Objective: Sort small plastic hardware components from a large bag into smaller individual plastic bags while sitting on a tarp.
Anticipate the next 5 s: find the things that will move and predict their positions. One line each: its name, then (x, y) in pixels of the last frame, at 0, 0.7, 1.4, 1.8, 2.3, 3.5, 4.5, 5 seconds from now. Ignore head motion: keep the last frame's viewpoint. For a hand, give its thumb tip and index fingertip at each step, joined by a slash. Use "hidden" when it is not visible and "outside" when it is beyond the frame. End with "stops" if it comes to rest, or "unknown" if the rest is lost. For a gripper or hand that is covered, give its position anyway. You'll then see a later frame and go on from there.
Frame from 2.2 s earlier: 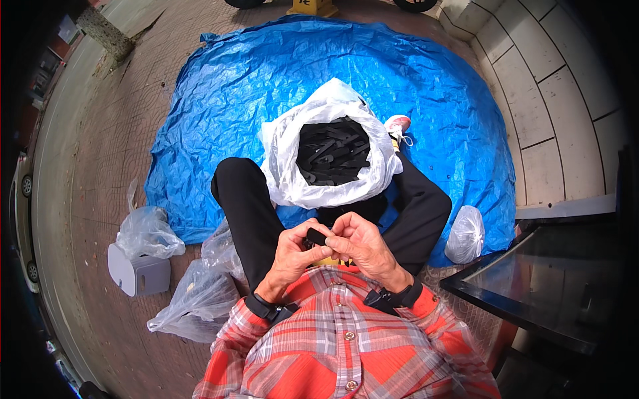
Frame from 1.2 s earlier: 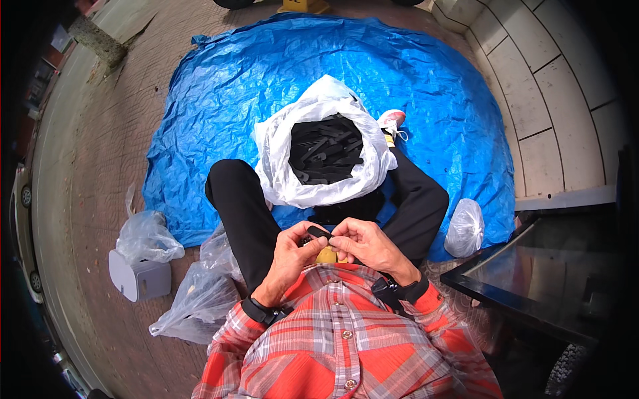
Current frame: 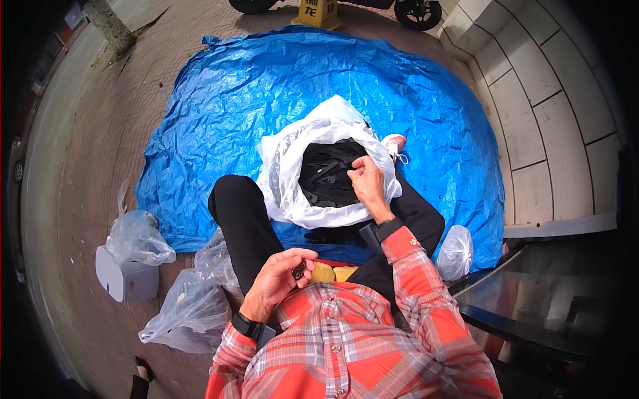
black strap piece: (344, 164) (323, 235) (343, 242) (337, 246) (333, 256) (322, 250) (346, 246) (344, 250)
handful of small metal buckles: (299, 270) (314, 253) (311, 255) (312, 254) (312, 255) hidden hidden (310, 258)
left hand: (300, 254)/(313, 255) (308, 226)/(332, 227) (313, 243)/(322, 233) (316, 245)/(322, 238) (324, 254)/(330, 243) (330, 253)/(325, 245) (329, 254)/(327, 248) (328, 256)/(332, 251)
right hand: (350, 169)/(355, 164) (339, 247)/(334, 223) (356, 246)/(350, 237) (349, 253)/(343, 246) (346, 262)/(337, 255) (326, 257)/(332, 250) (337, 247)/(334, 251) (343, 245)/(339, 252)

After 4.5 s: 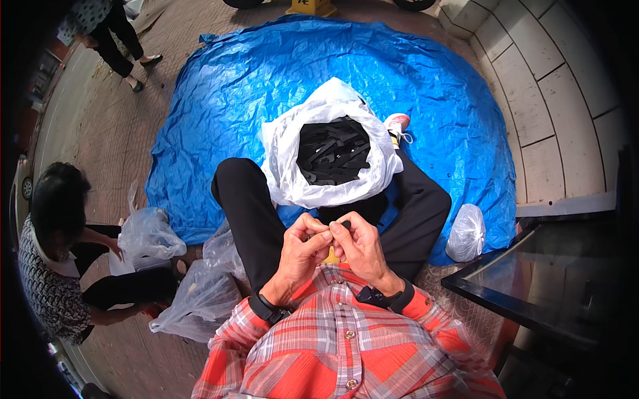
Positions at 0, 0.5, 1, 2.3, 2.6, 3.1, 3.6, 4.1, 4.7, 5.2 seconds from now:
black strap piece: (344, 225) (342, 229) (343, 228) (326, 241) (342, 227) (322, 239) (315, 233) (318, 237) (325, 233) (333, 226)
handful of small metal buckles: hidden (308, 238) (309, 241) (309, 245) (295, 231) (303, 241) (305, 240) (308, 244) stops
left hand: (327, 233)/(325, 228) (327, 236)/(330, 231) (330, 238)/(331, 233) (329, 242)/(334, 234) (310, 232)/(313, 215) (327, 240)/(328, 239) (330, 246)/(329, 233) (334, 246)/(331, 234) (342, 250)/(341, 237) (333, 222)/(333, 234)
right hand: (335, 226)/(333, 231) (340, 223)/(337, 232) (341, 226)/(338, 234) (333, 242)/(346, 241) (350, 225)/(341, 235) (340, 245)/(335, 247) (334, 239)/(331, 226) (341, 236)/(340, 236) (338, 240)/(337, 253) (343, 225)/(345, 235)

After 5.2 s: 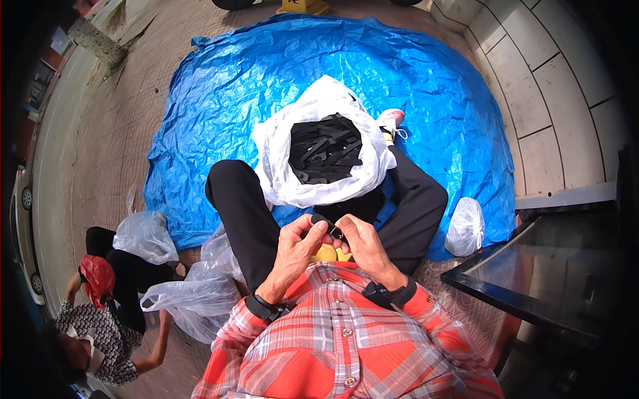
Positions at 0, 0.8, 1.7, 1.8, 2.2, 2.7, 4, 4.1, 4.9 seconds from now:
black strap piece: hidden hidden (356, 140) (358, 147) (367, 119) (308, 211) (319, 228) (319, 227) (312, 241)
handful of small metal buckles: (305, 244) (304, 247) (305, 225) (306, 223) (304, 220) (299, 221) (294, 225) (294, 225) (296, 245)
left hand: (325, 221)/(325, 233) (306, 244)/(313, 237) (299, 224)/(305, 216) (299, 221)/(303, 213) (297, 217)/(302, 211) (293, 211)/(299, 214) (295, 223)/(299, 212) (293, 224)/(297, 212) (319, 248)/(322, 238)
right hand: (336, 224)/(339, 234) (394, 190)/(398, 185) (364, 115)/(363, 115) (361, 120)/(358, 122) (363, 110)/(359, 114) (336, 220)/(331, 206) (328, 237)/(324, 226) (330, 236)/(325, 227) (326, 248)/(328, 242)

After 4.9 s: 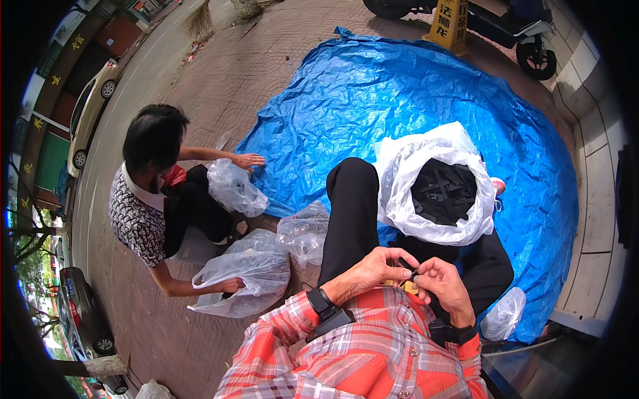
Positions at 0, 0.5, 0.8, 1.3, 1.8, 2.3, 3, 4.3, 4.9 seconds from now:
black strap piece: (407, 266) (406, 262) (406, 261) (424, 256) (424, 253) (430, 257) (431, 259) (418, 261) (425, 258)
left hand: (411, 274)/(416, 268) (412, 271)/(414, 264) (414, 268)/(414, 260) (424, 264)/(421, 255) (421, 262)/(419, 251) (417, 258)/(422, 254) (416, 265)/(421, 262) (415, 261)/(418, 254) (407, 253)/(417, 251)
right hand: (416, 278)/(419, 273) (421, 270)/(419, 273) (419, 269)/(417, 270) (431, 251)/(430, 258) (432, 246)/(423, 254) (428, 255)/(424, 260) (433, 255)/(425, 263) (421, 262)/(421, 261) (407, 284)/(416, 265)

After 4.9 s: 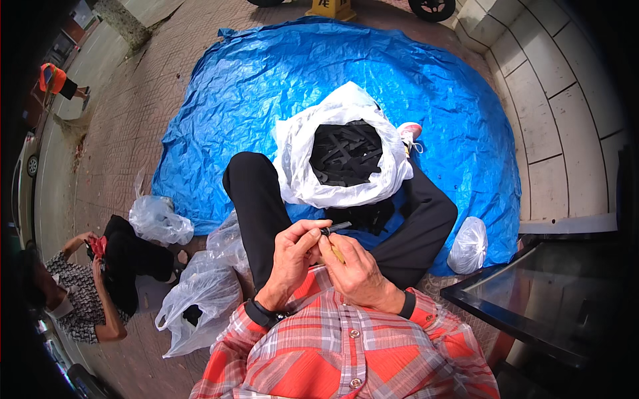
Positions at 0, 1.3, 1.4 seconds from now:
black strap piece: (337, 227) (334, 246) (334, 247)
left hand: (315, 229)/(327, 223) (335, 243)/(341, 238) (335, 243)/(340, 237)
right hand: (329, 259)/(327, 238) (339, 251)/(342, 242) (339, 251)/(342, 242)

